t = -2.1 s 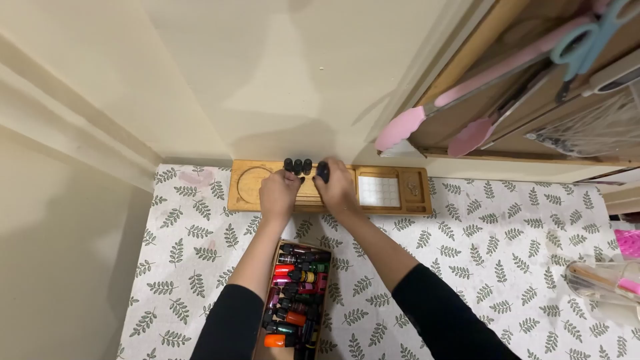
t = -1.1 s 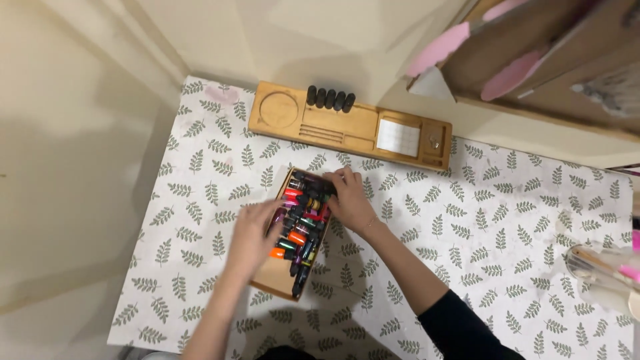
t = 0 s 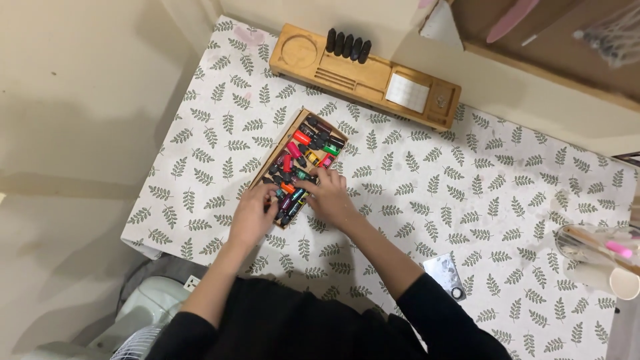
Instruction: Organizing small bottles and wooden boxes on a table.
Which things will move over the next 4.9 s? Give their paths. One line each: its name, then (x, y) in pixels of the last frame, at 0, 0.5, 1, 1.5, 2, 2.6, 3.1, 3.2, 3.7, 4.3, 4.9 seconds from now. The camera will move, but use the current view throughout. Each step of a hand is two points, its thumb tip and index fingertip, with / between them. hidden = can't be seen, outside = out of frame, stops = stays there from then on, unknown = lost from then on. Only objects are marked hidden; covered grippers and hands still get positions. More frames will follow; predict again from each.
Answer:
blue dropper bottle: hidden (331, 165) (338, 173) (345, 181) hidden hidden (351, 209) (352, 205) (352, 180) (344, 181) (347, 198)
dark green dropper bottle: (303, 175) (303, 175) (318, 169) (337, 162) hidden hidden (349, 199) (351, 192) (351, 164) (343, 165) (341, 182)
bright green dropper bottle: (329, 149) (329, 149) (329, 149) (329, 149) (329, 148) (329, 150) (337, 194) (338, 187) (330, 161) (326, 167) (323, 185)
teal dropper bottle: hidden hidden hidden hidden (278, 205) (272, 188) (279, 176) (280, 173) (290, 155) (318, 157) (311, 180)
black dropper bottle: hidden hidden hidden hidden hidden hidden hidden hidden (257, 188) (276, 184) (289, 179)
left hand: (274, 202)/(274, 188) (287, 216)/(282, 207) (289, 218)/(282, 205) (269, 195)/(277, 191) (268, 193)/(271, 191) (253, 183)/(258, 179) (281, 195)/(264, 189) (280, 194)/(263, 189) (282, 177)/(285, 162) (271, 145)/(283, 136) (286, 150)/(290, 124)
right hand: (307, 200)/(297, 184) (333, 172)/(326, 165) (301, 181)/(310, 169) (340, 163)/(322, 154) (332, 151)/(333, 144) (332, 147)/(334, 146) (357, 182)/(342, 173) (365, 174)/(343, 165) (368, 141)/(330, 133) (362, 140)/(325, 134) (357, 150)/(311, 149)

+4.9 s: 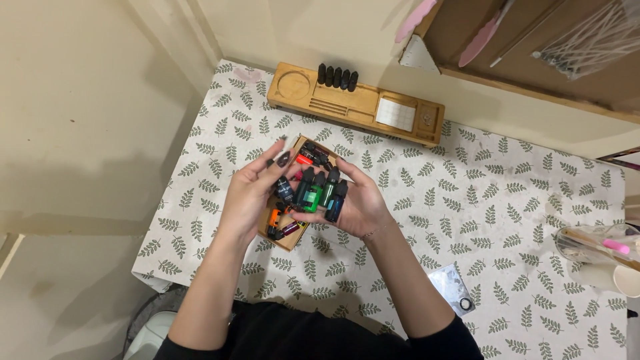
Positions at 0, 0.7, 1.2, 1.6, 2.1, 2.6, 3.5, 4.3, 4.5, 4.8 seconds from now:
blue dropper bottle: (336, 202) (336, 190) (297, 165) (294, 163) (345, 119) (351, 83) stops
dark green dropper bottle: (329, 188) (335, 174) (353, 186) (352, 160) hidden hidden hidden hidden hidden hidden
bright green dropper bottle: (314, 194) (326, 172) (339, 187) hidden hidden hidden hidden hidden hidden (345, 100)
teal dropper bottle: (303, 189) (320, 170) (330, 179) (340, 180) hidden hidden hidden hidden hidden (326, 96)
black dropper bottle: (284, 189) (286, 201) (288, 210) (280, 201) (298, 174) (291, 188) (296, 181) (309, 110) (312, 92) (308, 85)
left hand: (280, 163)/(282, 142) (343, 200)/(328, 185) (284, 170)/(305, 171) (281, 163)/(303, 165) (298, 143)/(306, 150) (291, 168)/(295, 163) (301, 161)/(310, 156) (328, 106)/(324, 88) (325, 104)/(322, 97) (324, 96)/(329, 97)
right hand: (341, 159)/(302, 162) (359, 156)/(329, 152) (351, 164)/(336, 161) (331, 160)/(325, 151) (351, 113)/(353, 108) (350, 81)/(356, 73) (351, 87)/(355, 79) (326, 94)/(327, 97) (334, 96)/(331, 100) (344, 86)/(343, 89)

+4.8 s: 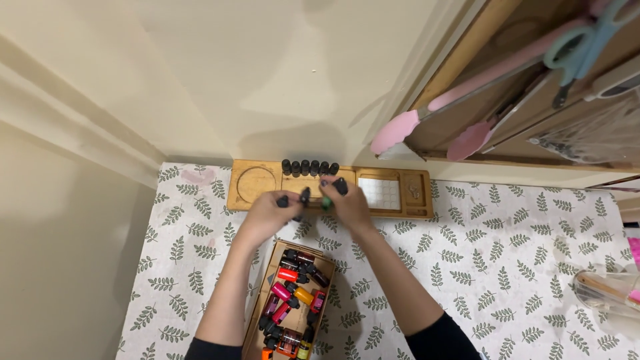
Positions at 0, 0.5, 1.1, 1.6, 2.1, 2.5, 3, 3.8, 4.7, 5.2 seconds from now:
bright green dropper bottle: (327, 200) (320, 192) (311, 184) (305, 176) (292, 177) stops
teal dropper bottle: (304, 197) (281, 176) stops
black dropper bottle: (283, 202) (268, 183) (277, 195) (284, 197) (321, 284) (343, 307) (341, 308) stops
red-orange dropper bottle: (291, 275) (291, 275) (291, 275) (291, 275) (291, 275) (291, 275) (291, 275) (275, 281) hidden hidden
red dropper bottle: (284, 293) (284, 293) (284, 293) (284, 293) (284, 293) (284, 293) (284, 293) hidden (299, 303) (318, 300)
magenta dropper bottle: (269, 308) (269, 308) (269, 308) (269, 308) (269, 308) (269, 308) (269, 308) hidden (250, 351) outside
left hand: (304, 208)/(309, 203) (282, 181)/(275, 170) (293, 196)/(285, 199) (298, 201)/(295, 188) (313, 286)/(316, 260) outside/(239, 337) outside/(249, 354) (281, 324)/(271, 312) outside outside
right hand: (322, 185)/(320, 184) (291, 186)/(296, 171) (309, 189)/(313, 179) (306, 183)/(315, 172) (322, 305)/(314, 289) (337, 318)/(350, 308) (302, 289)/(301, 272) (280, 277)/(281, 269) (290, 318)/(292, 310) (272, 346)/(277, 335)

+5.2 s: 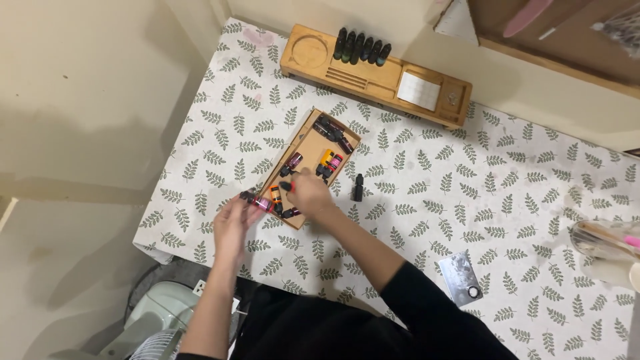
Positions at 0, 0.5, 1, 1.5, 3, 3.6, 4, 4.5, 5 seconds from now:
red-orange dropper bottle: hidden (351, 147) (377, 155) (385, 173) (390, 137) (390, 137) (390, 137) (390, 137) (393, 143)
orange dropper bottle: (276, 197) (276, 197) (286, 193) (296, 165) (357, 52) stops
red dropper bottle: (346, 163) (367, 164) (387, 174) hidden (382, 44) (376, 41) stops
deep pink dropper bottle: hidden hidden hidden hidden (384, 65) (382, 81) (391, 60) (372, 50) (372, 50)
magenta dropper bottle: (257, 201) (261, 194) (266, 187) (271, 180) (331, 71) (347, 70) (342, 64) (331, 33) hidden
left hand: (242, 200)/(250, 194) (287, 208)/(271, 206) (283, 208)/(269, 204) (284, 181)/(278, 176) (337, 70)/(341, 75) (358, 68)/(357, 68) (342, 57)/(340, 50) (337, 51)/(325, 34) (313, 56)/(309, 23)
right hand: (291, 194)/(297, 187) (354, 135)/(348, 140) (384, 150)/(370, 150) (385, 170)/(382, 175) (371, 61)/(379, 56) (377, 85)/(380, 78) (381, 66)/(393, 56) (377, 86)/(381, 83) (388, 164)/(388, 152)

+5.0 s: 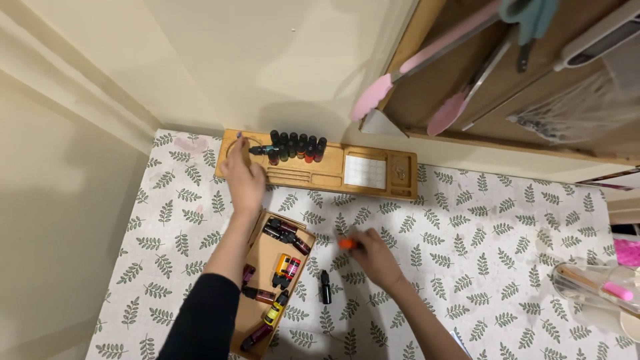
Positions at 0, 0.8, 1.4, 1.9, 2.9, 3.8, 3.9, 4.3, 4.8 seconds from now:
red-orange dropper bottle: (350, 244) (291, 167) (297, 159) (303, 153) stops
red dropper bottle: (309, 154) (309, 154) (309, 154) (262, 157) (268, 151) stops
brown dropper bottle: (299, 244) (299, 244) (299, 244) (299, 244) (299, 244) (290, 230) (287, 234) (303, 222) (317, 217)
black-brown dropper bottle: (277, 233) (277, 233) (277, 233) (277, 233) (277, 233) (277, 233) (277, 233) (270, 233) (258, 232)
left hand: (252, 167)/(241, 138) (256, 148)/(256, 127) (258, 152)/(250, 134) (255, 143)/(250, 132) (243, 136)/(244, 132) (250, 238)/(256, 226) (253, 253)/(266, 231) (259, 244)/(261, 228) (256, 243)/(259, 216)
right hand: (353, 252)/(350, 238) (291, 171)/(296, 162) (280, 159)/(285, 148) (269, 170)/(277, 160) (264, 167)/(273, 154) (286, 236)/(296, 230) (289, 242)/(293, 229) (311, 222)/(301, 201) (324, 200)/(307, 197)

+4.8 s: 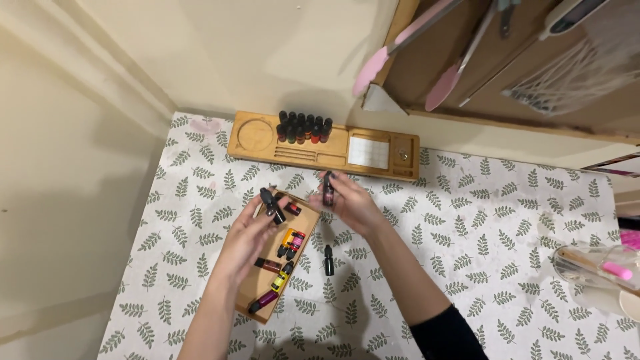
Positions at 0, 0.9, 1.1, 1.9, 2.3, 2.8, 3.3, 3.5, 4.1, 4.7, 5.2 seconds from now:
black dropper bottle: (329, 260) (329, 260) (329, 260) (329, 260) (333, 251) (333, 130) stops
brown dropper bottle: (328, 190) (340, 123) (337, 118) stops
black-brown dropper bottle: (272, 206) (284, 192) (297, 192) (346, 120) stops
amber yellow dropper bottle: (286, 240) (286, 240) (286, 240) (286, 240) (294, 235) (280, 233) (297, 201) (312, 198) (346, 135) stops
red bottle with pink label: (295, 243) (295, 243) (295, 243) (295, 243) (295, 243) (295, 243) (295, 243) (295, 238) (294, 226) (304, 177) (309, 132)
left hand: (270, 216)/(273, 192) (276, 197)/(292, 187) (288, 198)/(299, 195) (275, 262)/(265, 247) (297, 249)/(291, 220) (288, 238)/(280, 223) (281, 204)/(286, 202) (297, 208)/(303, 206) (293, 235)/(286, 228) (284, 182)/(265, 164) (271, 254)/(259, 239)
right hand: (335, 176)/(319, 174) (339, 133)/(341, 115) (316, 181)/(314, 169) (350, 139)/(362, 120) (329, 257)/(339, 247) (332, 139)/(338, 127) (310, 209)/(303, 187) (316, 202)/(312, 193) (343, 144)/(351, 132) (306, 186)/(303, 171) (306, 140)/(315, 133)

